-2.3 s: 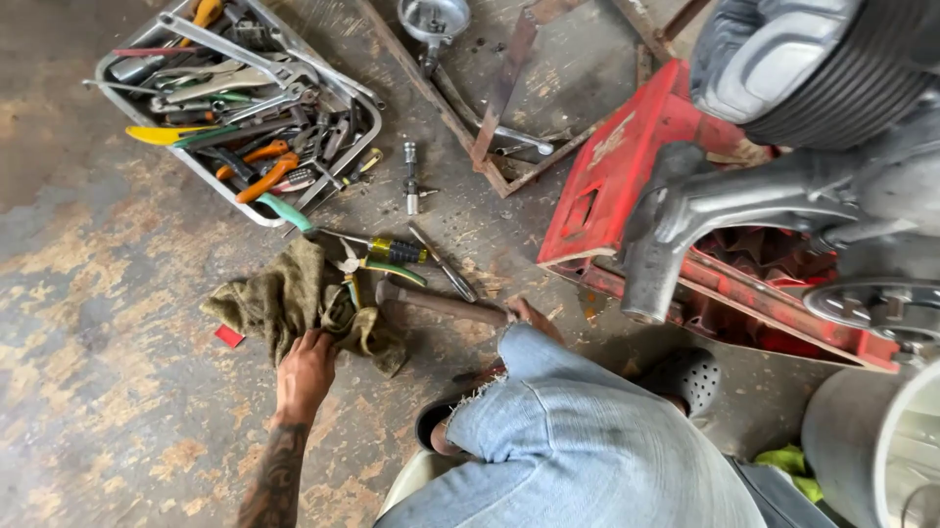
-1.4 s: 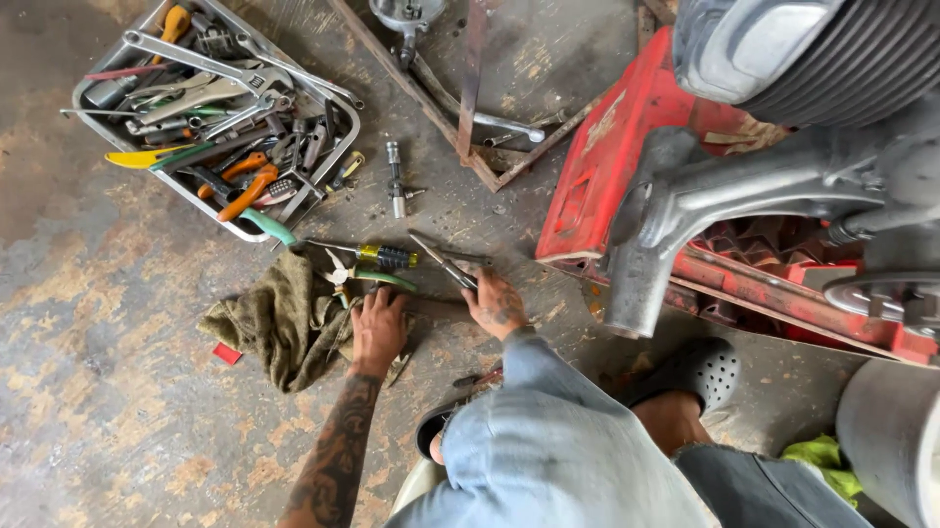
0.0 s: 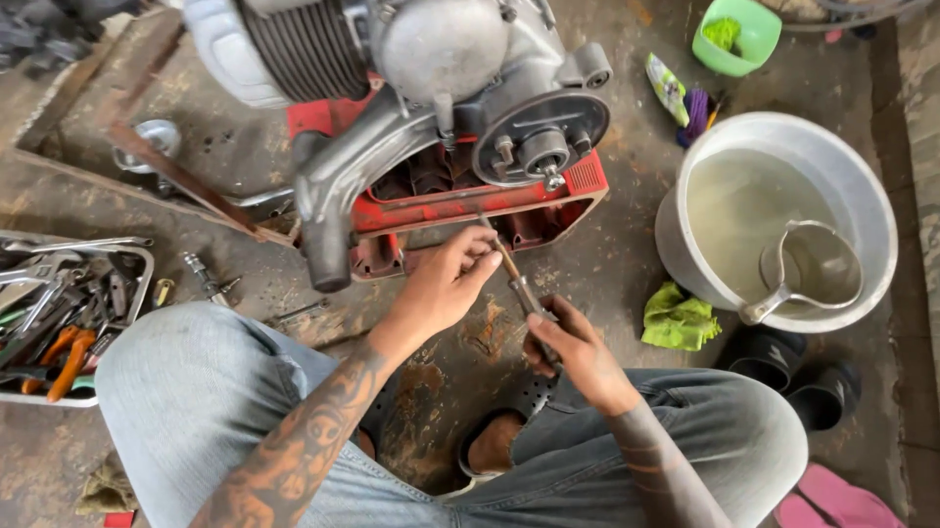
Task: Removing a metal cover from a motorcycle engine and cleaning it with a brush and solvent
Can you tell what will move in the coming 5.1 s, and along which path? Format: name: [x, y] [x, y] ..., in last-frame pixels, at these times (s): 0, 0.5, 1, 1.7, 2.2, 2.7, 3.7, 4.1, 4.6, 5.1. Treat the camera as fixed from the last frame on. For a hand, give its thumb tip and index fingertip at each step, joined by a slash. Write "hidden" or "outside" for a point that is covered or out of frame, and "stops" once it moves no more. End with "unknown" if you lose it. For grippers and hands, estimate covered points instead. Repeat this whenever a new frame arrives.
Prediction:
dark-handled screwdriver: [520, 286] [517, 285] [540, 261] [544, 242] stops
left hand: [498, 262]/[494, 241] [508, 275]/[503, 240] [517, 284]/[524, 232] [525, 275]/[535, 226] [522, 274]/[533, 229] [523, 274]/[536, 229] [527, 271]/[539, 233] [527, 268]/[539, 230] [527, 254]/[540, 234] [538, 233]/[546, 244]
right hand: [535, 318]/[528, 309] [520, 318]/[512, 311] [540, 284]/[530, 293] [547, 265]/[540, 247] [549, 262]/[537, 245] [550, 263]/[535, 248] [562, 263]/[540, 246] [562, 262]/[539, 247] [561, 256]/[542, 243] [553, 257]/[538, 252]

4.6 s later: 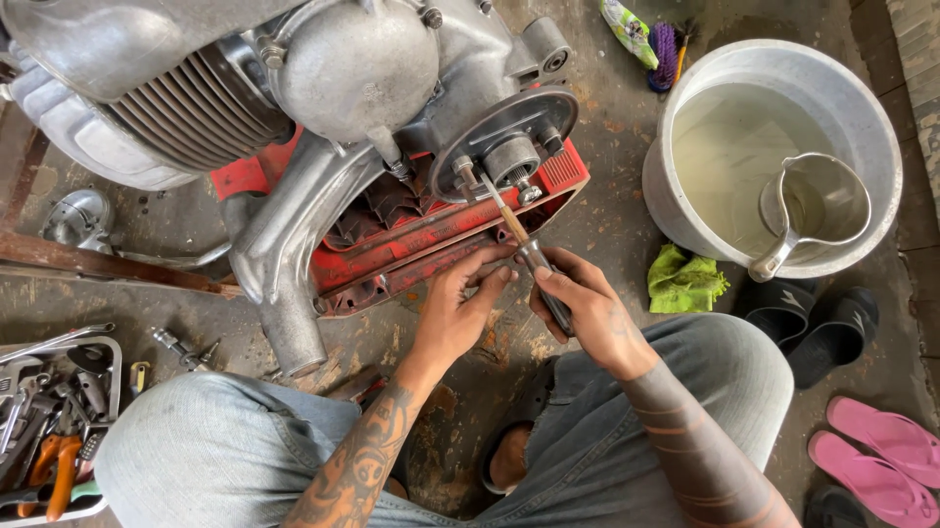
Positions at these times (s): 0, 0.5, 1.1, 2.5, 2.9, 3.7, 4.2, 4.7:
dark-handled screwdriver: [529, 249] [524, 255] [518, 250] [514, 266] [509, 272] [506, 272] [504, 278] [505, 280]
left hand: [506, 274]/[515, 247] [513, 249]/[524, 256] [531, 246]/[534, 258] [507, 266]/[503, 234] [511, 270]/[508, 236] [505, 268]/[506, 245] [502, 272]/[504, 247] [503, 276]/[510, 241]
right hand: [543, 270]/[520, 255] [535, 274]/[517, 266] [519, 283]/[525, 272] [522, 301]/[520, 313] [521, 305]/[513, 316] [515, 312]/[510, 314] [510, 317]/[511, 320] [520, 306]/[503, 313]

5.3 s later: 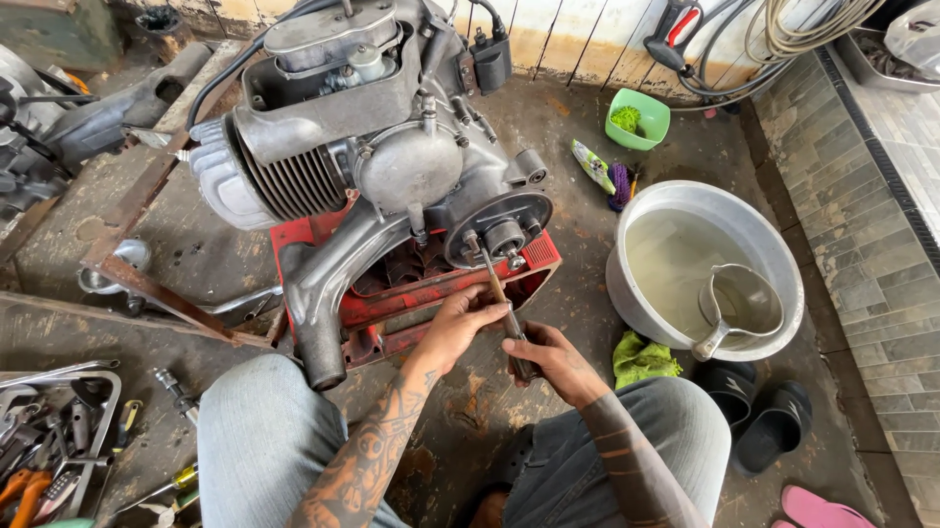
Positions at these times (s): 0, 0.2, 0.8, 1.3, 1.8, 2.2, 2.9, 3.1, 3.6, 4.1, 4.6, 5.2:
dark-handled screwdriver: [505, 311] [505, 309] [505, 311] [504, 313] [504, 320] [490, 353] [517, 345] [563, 318] [561, 290] stops
left hand: [508, 308]/[506, 284] [503, 309]/[505, 278] [488, 301]/[483, 262] [487, 301]/[474, 252] [488, 306]/[478, 252] [456, 296]/[451, 287] [410, 294]/[407, 292] [405, 294]/[401, 292] [506, 300]/[503, 288] [551, 287]/[545, 264] stops
right hand: [509, 341]/[505, 345] [519, 331]/[500, 343] [508, 341]/[508, 341] [513, 331]/[497, 332] [511, 338]/[493, 341] [510, 378]/[492, 367] [531, 363]/[520, 364] [574, 337]/[552, 342] [577, 313]/[559, 284] [566, 307]/[552, 275] [571, 303]/[558, 274] [579, 298]/[557, 273]

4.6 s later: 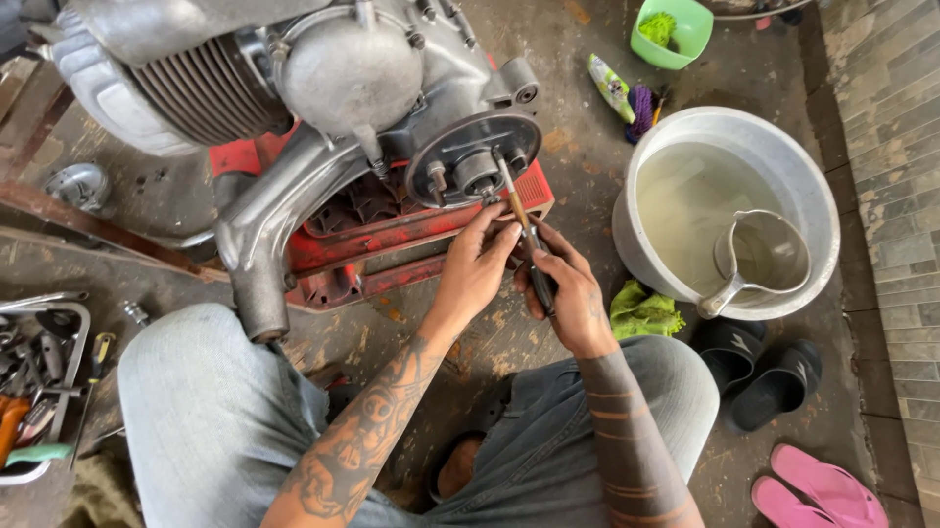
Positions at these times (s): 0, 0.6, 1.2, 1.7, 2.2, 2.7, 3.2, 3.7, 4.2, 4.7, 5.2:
left hand: [518, 230]/[516, 206] [521, 229]/[517, 207] [529, 232]/[523, 221] [528, 238]/[530, 224] [526, 239]/[529, 228] [525, 242]/[529, 229] [522, 239]/[523, 216] [524, 242]/[526, 218] [529, 247]/[530, 226] [519, 240]/[525, 218] [520, 243]/[526, 214]
right hand: [541, 255]/[531, 220] [550, 250]/[530, 219] [518, 255]/[523, 211] [541, 266]/[549, 234] [532, 276]/[536, 236] [528, 280]/[544, 234] [531, 280]/[562, 234] [510, 285]/[549, 236] [526, 283]/[556, 237] [530, 277]/[532, 246] [545, 274]/[539, 240]

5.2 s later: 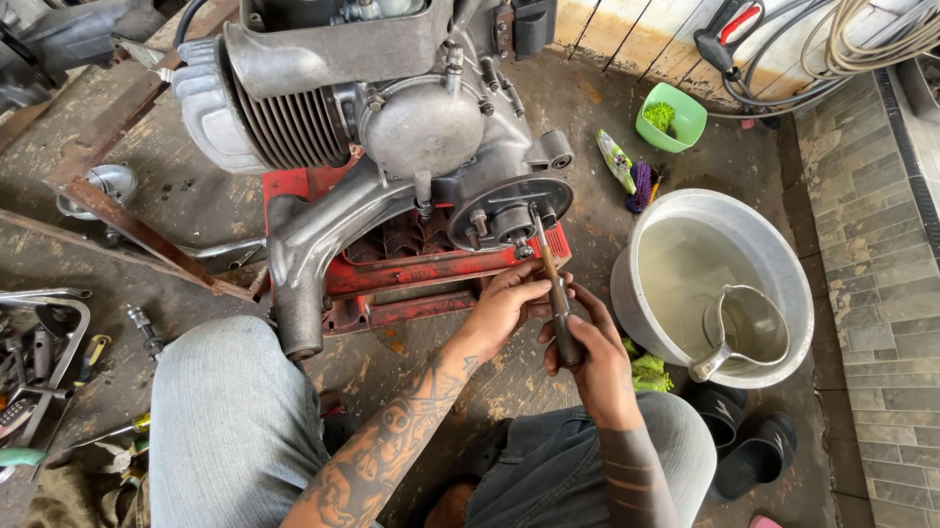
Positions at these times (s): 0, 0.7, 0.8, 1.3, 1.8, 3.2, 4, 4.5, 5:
dark-handled screwdriver: [555, 286] [559, 285] [557, 288] [564, 284] [560, 286] [580, 299] [524, 296] [540, 284] [531, 282]
left hand: [556, 286]/[561, 261] [539, 242]/[545, 227] [541, 227]/[549, 209] [540, 204]/[535, 210] [533, 205]/[522, 213] [422, 274]/[415, 266] [522, 287]/[523, 273] [531, 275]/[525, 257] [514, 269]/[498, 224]
right hand: [578, 317]/[571, 286] [572, 322]/[587, 284] [567, 322]/[582, 286] [575, 319]/[593, 285] [577, 321]/[592, 286] [601, 335]/[585, 298] [529, 326]/[528, 303] [556, 318]/[553, 293] [564, 322]/[555, 294]

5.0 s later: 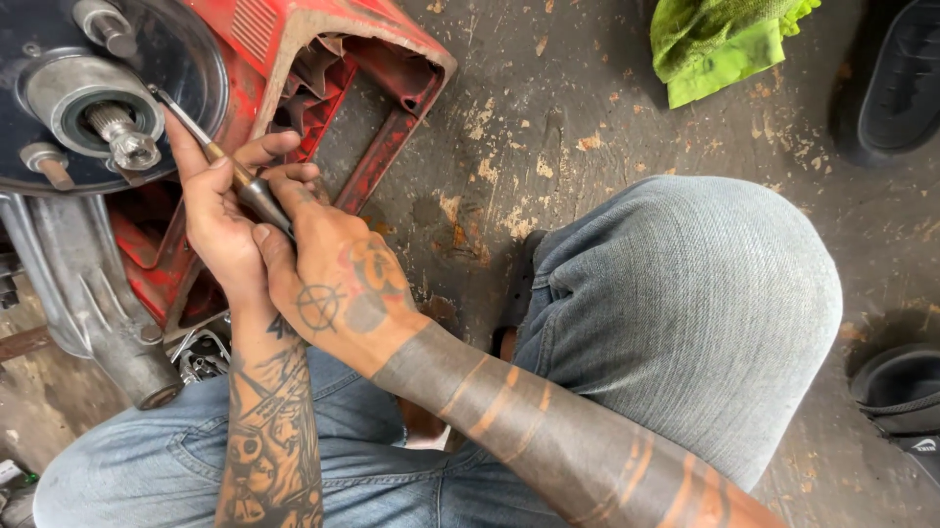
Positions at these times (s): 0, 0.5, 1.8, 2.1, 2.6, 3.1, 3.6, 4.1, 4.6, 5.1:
dark-handled screwdriver: [242, 179] [250, 176] [261, 182] [267, 182] [266, 181] [264, 179] [239, 218] [304, 251] [326, 280] [273, 264]
left hand: [219, 172]/[172, 104] [223, 170]/[179, 99] [236, 176]/[193, 114] [245, 179]/[196, 117] [242, 170]/[193, 119] [243, 172]/[251, 125] [251, 231]/[265, 176] [299, 269]/[298, 194] [298, 268]/[299, 229] [289, 266]/[282, 206]
right hand: [273, 239]/[271, 178] [282, 234]/[274, 177] [290, 223]/[283, 174] [301, 225]/[285, 182] [297, 219]/[283, 193] [274, 226]/[273, 153] [257, 284]/[235, 212] [321, 306]/[336, 246] [325, 295]/[342, 241] [295, 340]/[278, 250]

